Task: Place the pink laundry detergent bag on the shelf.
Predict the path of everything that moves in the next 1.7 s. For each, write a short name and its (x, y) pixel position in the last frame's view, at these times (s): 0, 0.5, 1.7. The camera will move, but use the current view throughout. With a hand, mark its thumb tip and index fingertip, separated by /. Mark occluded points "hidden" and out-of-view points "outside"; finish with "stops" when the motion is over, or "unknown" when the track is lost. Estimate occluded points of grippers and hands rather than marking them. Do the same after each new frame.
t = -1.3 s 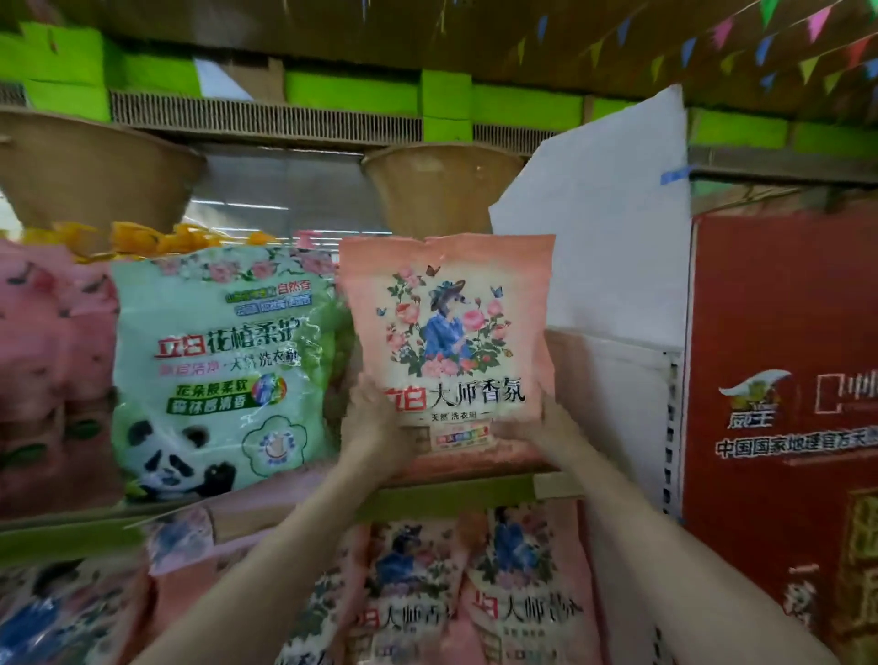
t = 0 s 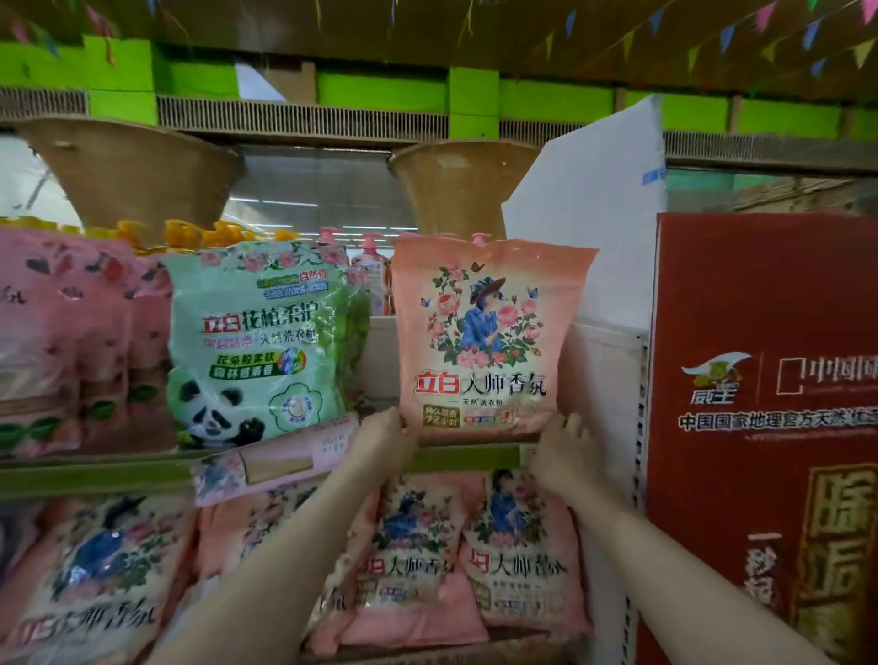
left hand: (412, 417)/(404, 436) (351, 447)/(348, 436) (405, 301)/(416, 307)
right hand: (531, 443)/(554, 420) (471, 428)/(498, 393) (559, 302)/(551, 309)

